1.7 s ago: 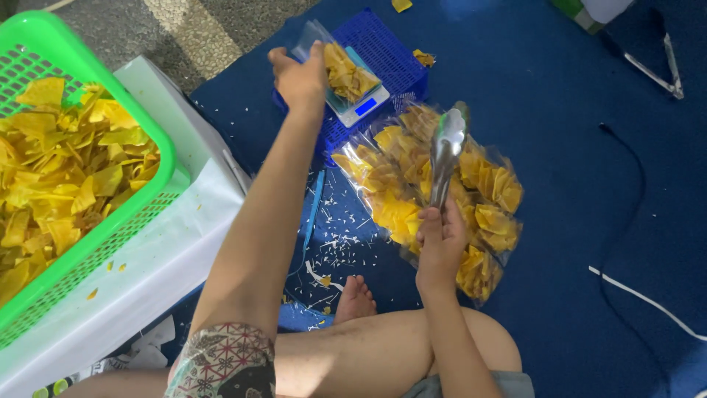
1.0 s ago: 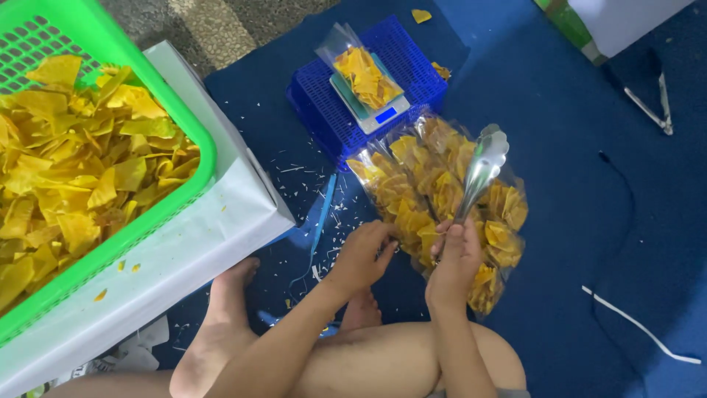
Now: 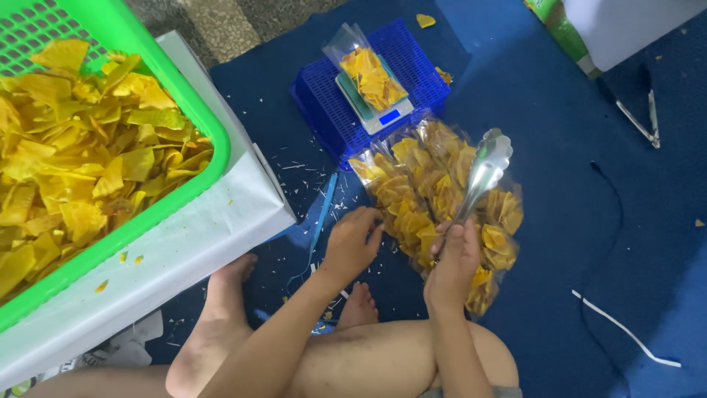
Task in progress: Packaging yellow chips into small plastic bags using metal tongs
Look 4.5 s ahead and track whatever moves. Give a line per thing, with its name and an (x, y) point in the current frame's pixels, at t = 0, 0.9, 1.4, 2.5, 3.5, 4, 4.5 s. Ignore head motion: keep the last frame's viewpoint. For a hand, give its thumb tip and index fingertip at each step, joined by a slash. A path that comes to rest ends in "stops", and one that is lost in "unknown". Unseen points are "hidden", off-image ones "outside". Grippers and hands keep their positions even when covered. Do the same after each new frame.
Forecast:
metal tongs with scalloped tips: (479, 182) (479, 178) (474, 176) outside outside outside outside
small clear bag of yellow chips: (366, 73) (363, 68) (381, 77) (295, 378) (305, 380) (312, 370) (323, 357)
left hand: (382, 228)/(382, 221) (340, 60)/(328, 59) (352, 97)/(357, 81) (271, 356)/(263, 373) (283, 355)/(271, 375) (289, 351)/(275, 368) (300, 346)/(290, 361)
right hand: (467, 220)/(446, 215) (457, 225)/(452, 218) (462, 225)/(455, 210) outside outside outside outside

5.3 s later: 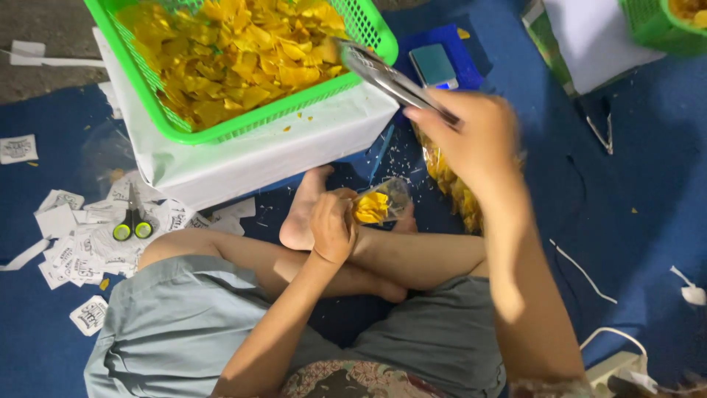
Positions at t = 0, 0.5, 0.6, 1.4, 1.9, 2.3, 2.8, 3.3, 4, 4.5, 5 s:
metal tongs with scalloped tips: (395, 85) (406, 69) (467, 80) (498, 159) (491, 156) (491, 154) (495, 153) (497, 154) (494, 155) (488, 156) (496, 153)
small clear bag of yellow chips: (379, 205) (370, 198) (372, 197) (441, 67) (412, 69) (410, 77) (414, 75) (414, 75) (414, 75) (386, 75) (460, 76)
left hand: (352, 202)/(351, 200) (343, 194)/(343, 195) (345, 192)/(345, 194) (423, 58)/(421, 58) (395, 56)/(390, 58) (393, 66)/(390, 68) (407, 70)/(393, 68) (427, 181)/(426, 176) (421, 171)/(419, 171) (372, 63)/(361, 65) (452, 74)/(450, 75)
right hand: (410, 118)/(424, 92) (409, 112)/(437, 67) (452, 129)/(484, 94) (479, 181)/(493, 175) (472, 179)/(485, 172) (473, 176)/(486, 171) (478, 173)/(485, 168) (482, 173)/(488, 172) (478, 175)/(484, 173) (471, 177)/(476, 173) (479, 178)/(497, 172)

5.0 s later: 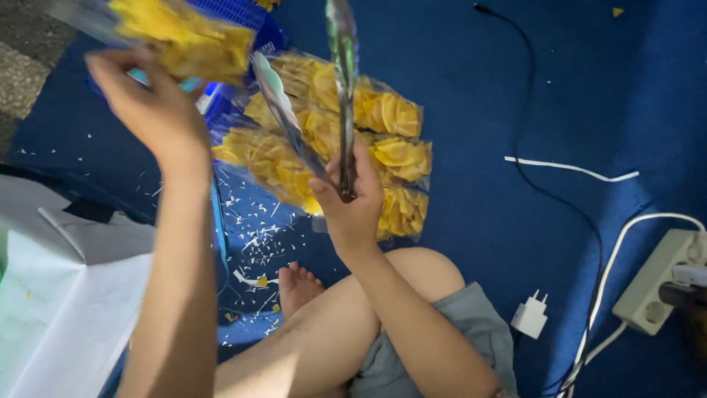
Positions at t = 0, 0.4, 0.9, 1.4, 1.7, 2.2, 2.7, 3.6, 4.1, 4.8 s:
metal tongs with scalloped tips: (320, 116) (429, 104) (429, 83) (408, 87) (335, 113) (331, 154) (344, 149) (344, 152) (336, 167) (347, 173)
small clear bag of yellow chips: (171, 35) (372, 84) (383, 93) (391, 100) (391, 100) hidden hidden hidden hidden hidden
empty clear plastic bag: hidden hidden hidden hidden hidden hidden hidden hidden (56, 354) outside
left hand: (149, 51)/(146, 58) (384, 127)/(385, 123) (376, 142)/(418, 112) (377, 257)/(380, 218) (301, 330)/(300, 316) (324, 332)/(321, 320) outside outside (94, 367)/(83, 365) outside
right hand: (311, 182)/(348, 135) (387, 193)/(413, 134) (394, 171)/(442, 98) (386, 172)/(419, 107) (330, 190)/(361, 132) (341, 206)/(352, 168) (370, 202)/(370, 185) (365, 189)/(375, 184) (355, 207)/(369, 193) (368, 209)/(366, 192)

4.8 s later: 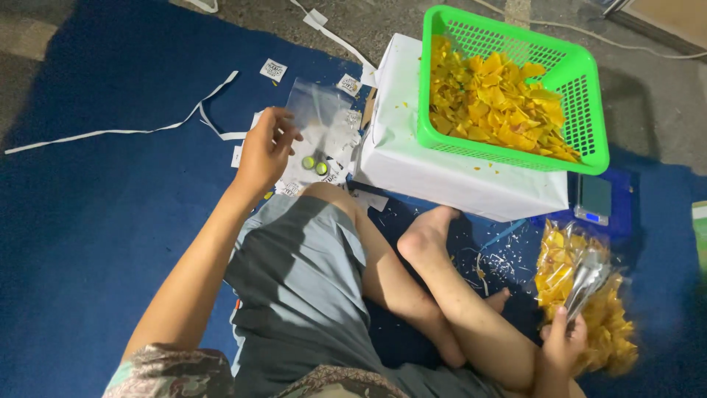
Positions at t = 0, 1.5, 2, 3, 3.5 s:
metal tongs with scalloped tips: (582, 291) (499, 305) (496, 307) (488, 302) (480, 303)
empty clear plastic bag: (316, 115) (451, 330) (463, 330) (470, 338) (466, 336)
left hand: (292, 135)/(293, 119) (446, 328)/(458, 320) (460, 341)/(466, 328) (478, 352)/(492, 340) (472, 340)/(488, 338)
right hand: (563, 311)/(565, 305) (461, 337)/(483, 306) (465, 342)/(480, 326) (464, 341)/(484, 310) (461, 339)/(481, 311)

